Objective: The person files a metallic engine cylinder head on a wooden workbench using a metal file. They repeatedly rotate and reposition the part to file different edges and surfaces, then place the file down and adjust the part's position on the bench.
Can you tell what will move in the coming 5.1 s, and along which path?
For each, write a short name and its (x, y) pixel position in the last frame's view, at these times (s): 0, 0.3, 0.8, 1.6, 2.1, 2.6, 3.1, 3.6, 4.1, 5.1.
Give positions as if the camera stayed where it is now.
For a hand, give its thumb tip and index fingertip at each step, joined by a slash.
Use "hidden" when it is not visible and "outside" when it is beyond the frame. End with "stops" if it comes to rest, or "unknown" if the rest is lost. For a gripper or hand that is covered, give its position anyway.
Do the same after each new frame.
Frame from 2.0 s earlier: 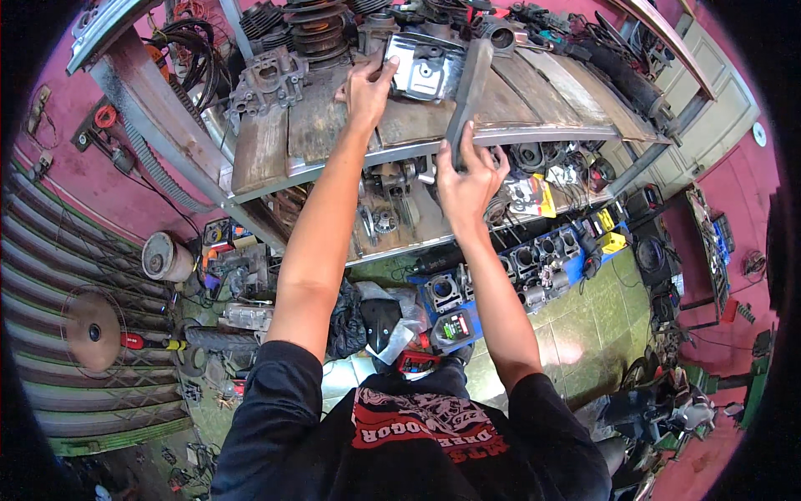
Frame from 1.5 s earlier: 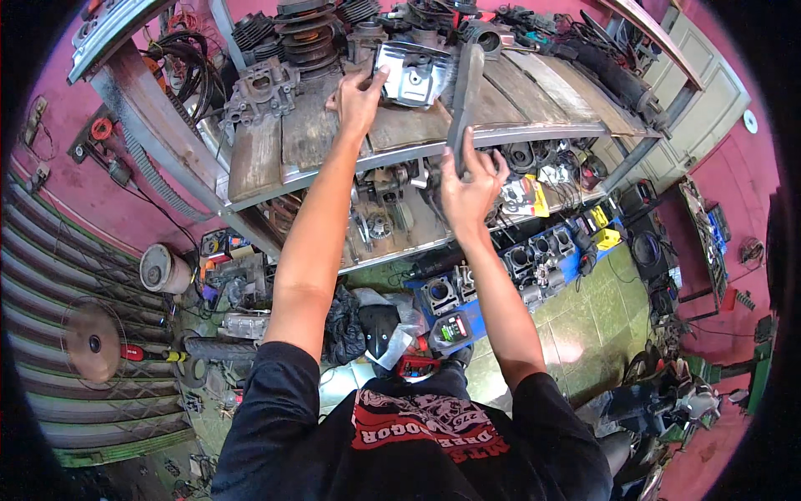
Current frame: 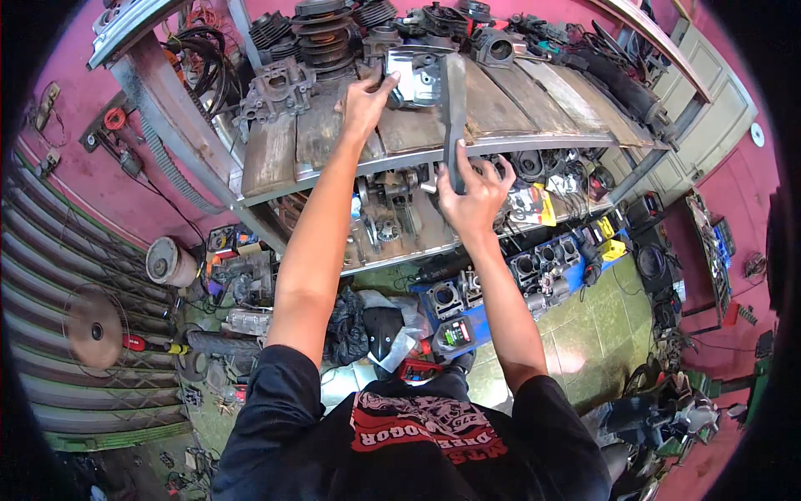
long gray file-like wire brush: (454, 120) (456, 138) (445, 152) (457, 153) (445, 172) (450, 116) (433, 98) (410, 115) (402, 152) (441, 127)
left hand: (396, 76)/(383, 75) (406, 95)/(383, 73) (396, 111)/(371, 92) (428, 111)/(376, 73) (407, 110)/(374, 64) (405, 119)/(386, 64) (401, 114)/(390, 62) (399, 112)/(382, 64) (398, 102)/(381, 62) (400, 117)/(380, 64)
right hand: (443, 171)/(457, 142) (445, 188)/(459, 160) (438, 206)/(450, 178) (444, 201)/(458, 176) (446, 222)/(455, 196) (453, 169)/(461, 132) (430, 150)/(438, 114) (413, 170)/(414, 135) (410, 202)/(408, 169) (440, 178)/(444, 146)

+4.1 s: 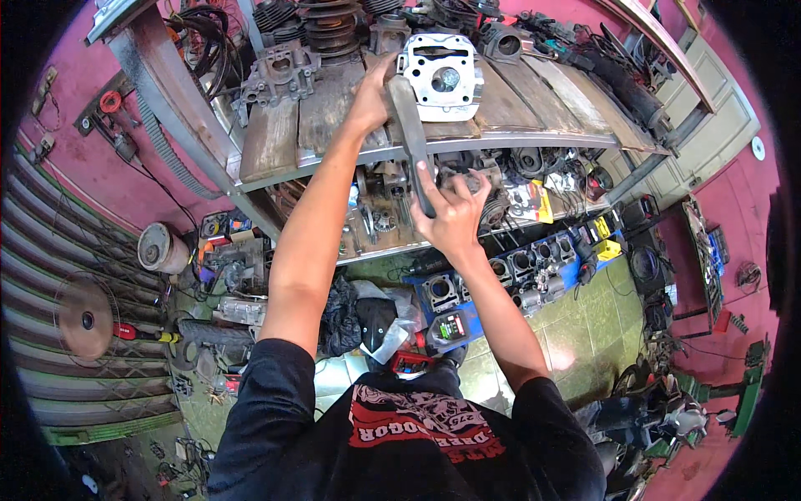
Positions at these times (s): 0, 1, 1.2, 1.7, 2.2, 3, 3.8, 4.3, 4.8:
long gray file-like wire brush: (413, 142) (454, 119) (445, 128) (433, 142) (435, 122) (419, 135) (434, 115) (439, 140) (439, 153)
left hand: (410, 91)/(395, 50) (410, 106)/(394, 52) (411, 106)/(395, 52) (413, 108)/(398, 52) (409, 111)/(401, 55) (414, 106)/(395, 53) stops
right hand: (418, 193)/(418, 159) (449, 170)/(457, 138) (439, 179)/(446, 147) (438, 195)/(440, 163) (434, 175)/(439, 139) (422, 188)/(424, 152) (430, 167)/(435, 133) (434, 194)/(441, 164) (438, 203)/(446, 170)

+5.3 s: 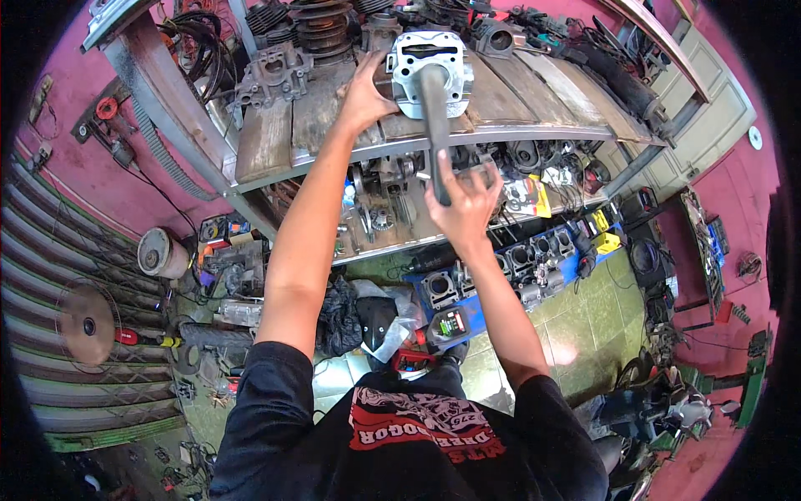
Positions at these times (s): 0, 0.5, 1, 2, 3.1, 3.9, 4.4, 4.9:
silver engine cylinder head: (428, 74) (427, 76) (429, 73) (430, 74) (447, 90) (438, 73) (440, 64) (457, 98)
long gray file-like wire brush: (438, 132) (464, 116) (468, 126) (436, 110) (486, 140) (485, 136) (487, 126) (494, 173)
left hand: (401, 104)/(385, 50) (405, 105)/(388, 51) (407, 105)/(384, 51) (404, 107)/(387, 51) (447, 72)/(433, 35) (434, 54)/(429, 38) (439, 84)/(438, 65) (448, 126)/(426, 76)
right hand: (434, 182)/(442, 149) (449, 164)/(465, 132) (449, 175)/(465, 143) (430, 159)/(438, 124) (463, 185)/(484, 157) (470, 182)/(486, 152) (467, 179)/(489, 146) (469, 219)/(494, 192)

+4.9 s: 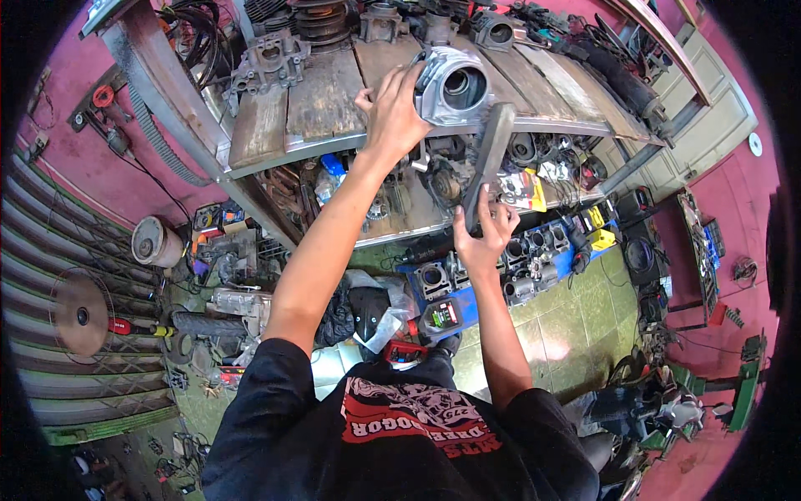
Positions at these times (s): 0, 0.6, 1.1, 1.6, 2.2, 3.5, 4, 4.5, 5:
silver engine cylinder head: (452, 88) (432, 76) (442, 70) (445, 75) (442, 73) stops
long gray file-like wire brush: (488, 163) (470, 120) (435, 119) (432, 127) (430, 107) (459, 107) (449, 115) (452, 126) (464, 147)
left hand: (442, 115)/(421, 65) (424, 118)/(406, 51) (420, 103)/(408, 47) (416, 112)/(411, 53) (412, 108)/(408, 52) (426, 118)/(413, 52) stops
right hand: (462, 209)/(487, 181) (448, 166)/(468, 136) (431, 173)/(437, 137) (435, 181)/(436, 147) (432, 165)/(433, 130) (445, 157)/(458, 125) (438, 166)/(450, 131) (442, 177)/(454, 144) (443, 193)/(459, 165)

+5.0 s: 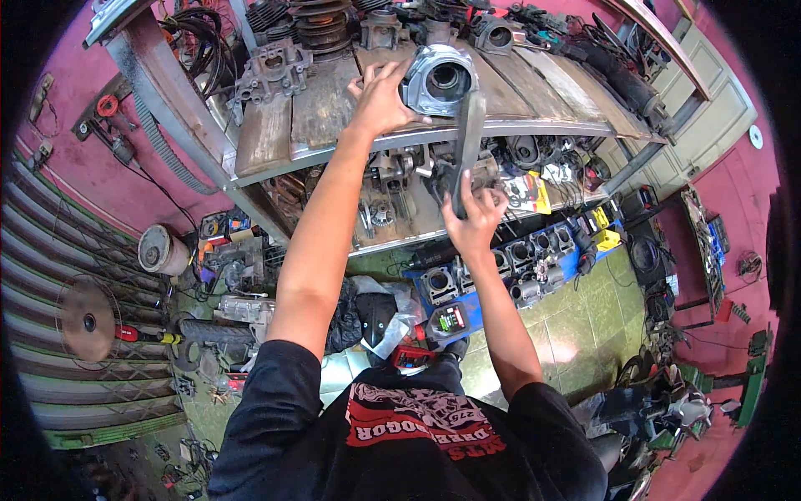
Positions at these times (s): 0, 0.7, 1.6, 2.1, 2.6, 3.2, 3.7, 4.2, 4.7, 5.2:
silver engine cylinder head: (439, 81) (440, 80) (438, 82) (439, 82) (439, 82) (441, 82) (398, 85) (357, 87) stops
long gray file-like wire brush: (467, 150) (488, 123) (504, 100) (488, 93) (490, 91) (480, 90) (470, 88) stops
left hand: (429, 125)/(412, 57) (430, 124)/(411, 56) (427, 125)/(411, 59) (429, 127)/(412, 60) (427, 128)/(410, 60) (426, 123)/(411, 60) (368, 120)/(367, 63) (335, 123)/(325, 67) (333, 125)/(326, 67) (333, 102)/(348, 63)
right hand: (447, 196)/(462, 168) (463, 167)/(487, 138) (490, 143)/(504, 113) (483, 101)/(482, 80) (489, 107)/(496, 78) (460, 102)/(469, 57) (420, 103)/(423, 59) (379, 99)/(380, 58) (380, 103)/(383, 64) (396, 88)/(361, 61)

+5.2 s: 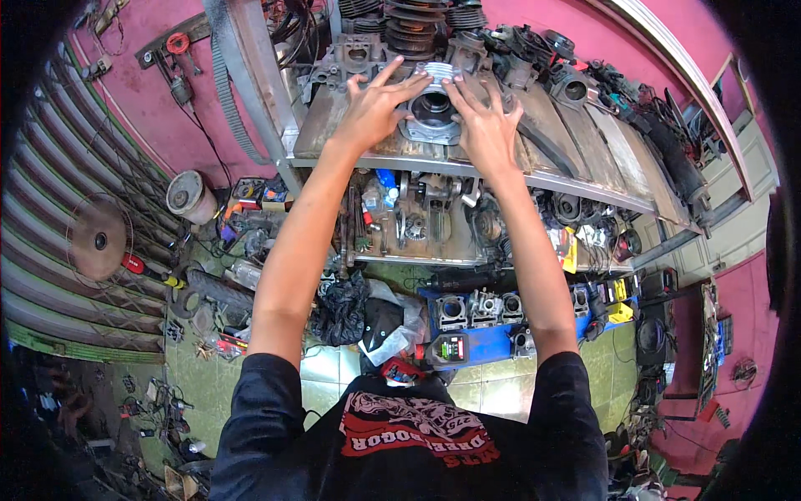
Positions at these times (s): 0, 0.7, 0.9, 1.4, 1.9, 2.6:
silver engine cylinder head: (433, 104) (436, 82) (435, 77) (433, 71) (433, 69) (436, 65)
left hand: (406, 112)/(432, 79) (414, 87)/(435, 59) (411, 82)/(432, 55) (410, 76)/(431, 50) (408, 75)/(427, 47) (413, 74)/(428, 43)
right hand: (470, 116)/(445, 81) (464, 88)/(445, 60) (462, 82)/(443, 56) (459, 76)/(442, 50) stops

